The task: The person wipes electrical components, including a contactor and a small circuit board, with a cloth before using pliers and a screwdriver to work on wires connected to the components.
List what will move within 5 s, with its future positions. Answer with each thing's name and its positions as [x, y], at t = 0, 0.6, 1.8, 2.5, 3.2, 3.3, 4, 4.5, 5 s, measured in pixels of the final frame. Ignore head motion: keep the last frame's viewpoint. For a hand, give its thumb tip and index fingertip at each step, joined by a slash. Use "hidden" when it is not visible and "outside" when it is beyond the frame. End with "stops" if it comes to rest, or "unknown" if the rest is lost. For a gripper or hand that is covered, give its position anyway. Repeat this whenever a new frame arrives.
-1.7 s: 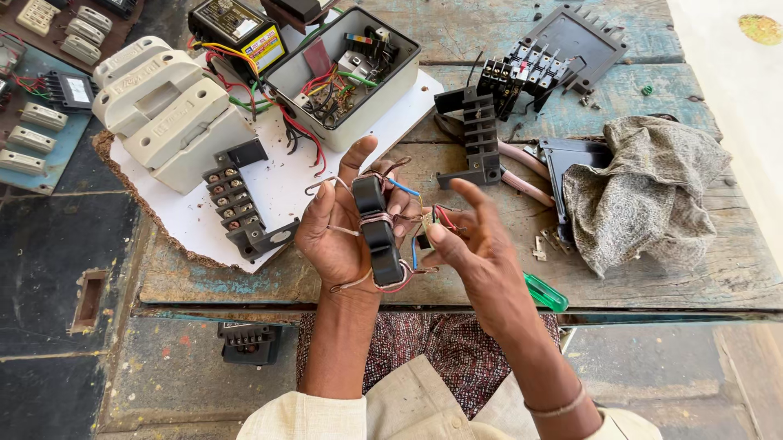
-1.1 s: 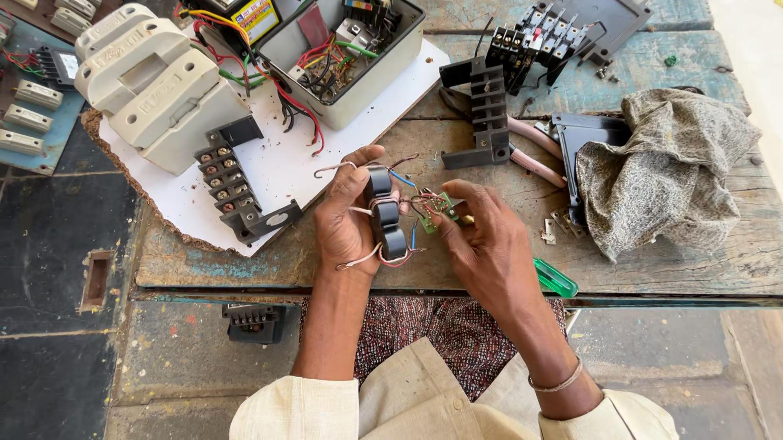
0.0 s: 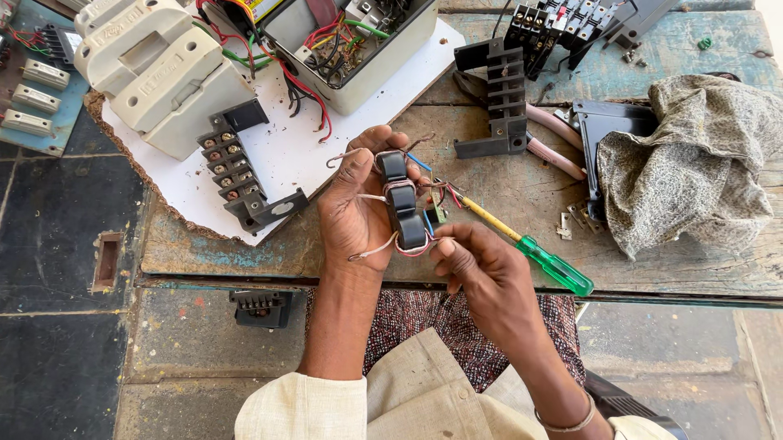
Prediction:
black three-coil assembly wired to a small green circuit board: [403, 199] [403, 205] [417, 212] [406, 206] [404, 207] [403, 208] [418, 219] [414, 224] [412, 229]
left hand: [359, 155]/[381, 133] [389, 175]/[402, 145] [413, 179]/[420, 152] [391, 177]/[405, 148] [388, 181]/[401, 148] [387, 181]/[400, 149] [412, 188]/[431, 155] [420, 198]/[428, 159] [416, 211]/[430, 154]
right hand: [444, 244]/[433, 240] [434, 252]/[439, 248] [428, 242]/[423, 221] [445, 254]/[440, 212] [450, 236]/[456, 224] [451, 236]/[459, 222] [476, 247]/[458, 229] [460, 260]/[457, 236] [459, 193]/[459, 181]

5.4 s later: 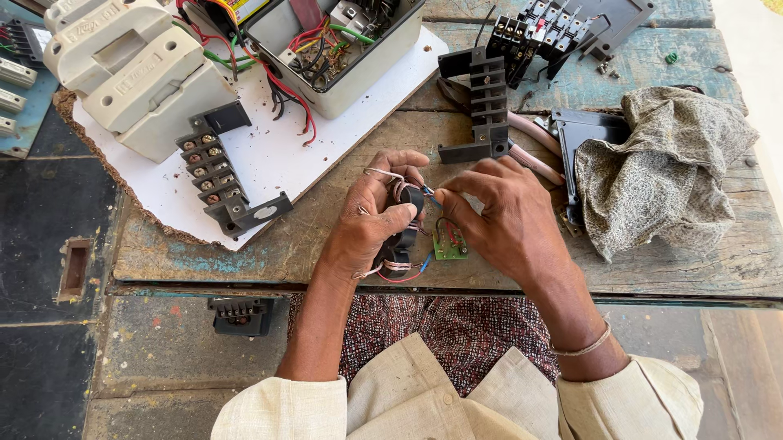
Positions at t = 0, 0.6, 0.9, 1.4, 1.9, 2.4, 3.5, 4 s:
left hand: [412, 217]/[421, 163] [408, 231]/[420, 147] [408, 224]/[418, 146] [398, 218]/[408, 144] [397, 209]/[401, 143] [377, 206]/[395, 139] [385, 204]/[401, 133] [385, 205]/[403, 137]
right hand: [443, 198]/[449, 193] [425, 221]/[427, 198] [419, 225]/[428, 196] [472, 185]/[473, 169] [435, 244]/[453, 205] [443, 222]/[461, 192] [396, 254]/[417, 207] [397, 247]/[416, 214]

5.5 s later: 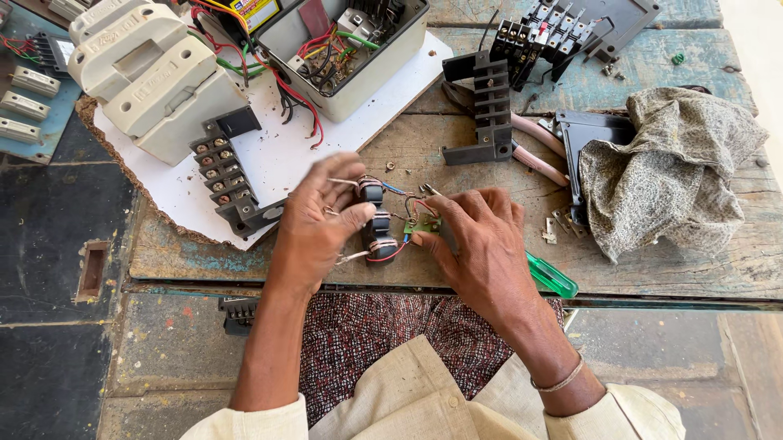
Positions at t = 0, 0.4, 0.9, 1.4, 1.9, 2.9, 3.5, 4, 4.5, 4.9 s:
black three-coil assembly wired to a small green circuit board: [378, 221] [380, 228] [376, 224] [374, 220] [375, 221] [374, 192] [381, 186] [390, 187] [396, 185] [387, 190]
left hand: [377, 211]/[361, 152] [410, 279]/[383, 181] [395, 269]/[391, 170] [384, 263]/[395, 176] [385, 261]/[382, 210] [365, 247]/[382, 212] [409, 233]/[421, 214] [416, 225]/[421, 212] [421, 220]/[426, 207] [423, 222]/[427, 200]
right hand: [415, 240]/[428, 200] [415, 245]/[426, 201] [419, 239]/[434, 192] [430, 233]/[436, 202] [435, 227]/[439, 207] [415, 242]/[434, 217] [437, 231]/[440, 224] [427, 232]/[436, 224] [462, 204]/[459, 225] [430, 234]/[436, 208]

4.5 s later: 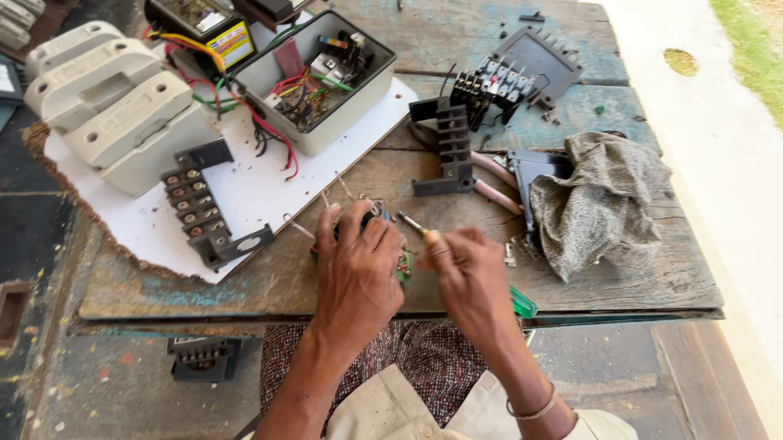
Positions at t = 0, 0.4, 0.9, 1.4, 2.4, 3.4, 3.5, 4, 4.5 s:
black three-coil assembly wired to a small green circuit board: [367, 219] [360, 224] [344, 232] [341, 233] [340, 233] [347, 230] [344, 232] [368, 218] [360, 216]
left hand: [391, 252]/[396, 239] [393, 254]/[397, 233] [397, 253]/[400, 234] [395, 252]/[399, 233] [396, 252]/[399, 240] [399, 256]/[402, 238] [401, 251]/[401, 237] [403, 263]/[406, 239] [404, 254]/[399, 248]
right hand: [430, 237]/[426, 256] [403, 264]/[409, 240] [430, 232]/[424, 265] [411, 257]/[410, 242] [413, 244]/[417, 271] [444, 246]/[446, 255] [418, 275]/[429, 260] [413, 263]/[415, 250] [425, 244]/[429, 262]

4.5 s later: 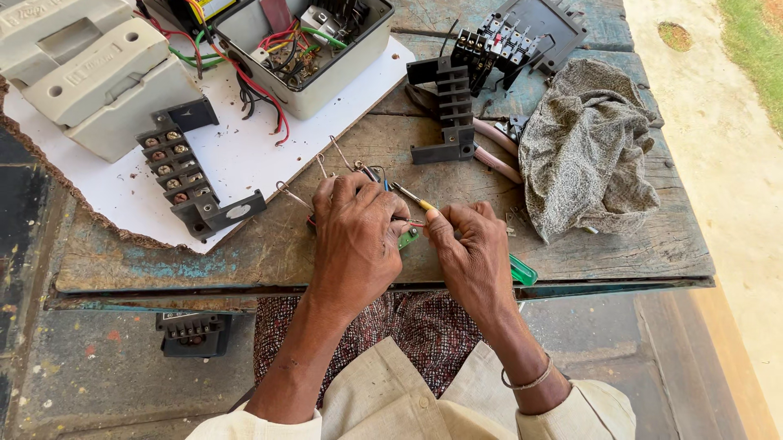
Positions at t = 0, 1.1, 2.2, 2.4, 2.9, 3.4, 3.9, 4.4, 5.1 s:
black three-coil assembly wired to a small green circuit board: [361, 182] [372, 179] [333, 208] [343, 211] stops
gray speckled cloth: [587, 149] [587, 149] [632, 118] [695, 148] [513, 160] [555, 100] [353, 90] [266, 122] [261, 131]
left hand: [407, 224]/[402, 217] [403, 229]/[403, 219] [413, 228]/[419, 200] [453, 224]/[459, 190] [458, 131]/[483, 130] [534, 155]/[535, 96] [324, 107]/[305, 25] [266, 171]/[262, 140] [444, 182]/[438, 125]
right hand: [429, 213]/[432, 233] [417, 239]/[424, 225] [643, 157]/[652, 170] outside/[773, 147] [486, 187]/[481, 138] [530, 132]/[540, 100] [364, 122]/[361, 105] [284, 168]/[276, 151] [478, 156]/[485, 120]

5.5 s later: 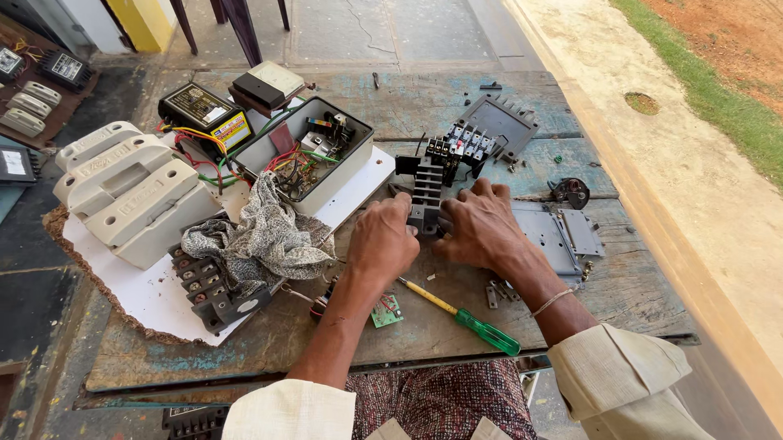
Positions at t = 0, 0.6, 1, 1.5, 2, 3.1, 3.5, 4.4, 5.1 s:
black three-coil assembly wired to a small green circuit board: [327, 301] [327, 301] [327, 301] [344, 272] [344, 275] stops
pliers with pink handles: [444, 218] [523, 243] [528, 237] [471, 283] [463, 309] [493, 328] [474, 319] [472, 332] [455, 309]
black ribbed plastic terminal housing: [425, 193] [426, 200] [432, 213] stops
left hand: [413, 229]/[405, 214] [413, 226]/[409, 215] [399, 225]/[401, 222] [372, 301]/[376, 277] [368, 299]/[378, 286] [378, 305]/[382, 293] stops
right hand: [439, 248]/[455, 220] [543, 269]/[542, 241] [536, 273]/[498, 250] [497, 339]/[472, 289] [525, 346]/[490, 284] [532, 371]/[500, 332] [531, 350]/[498, 292] [528, 366]/[515, 365] [520, 339]/[492, 281]

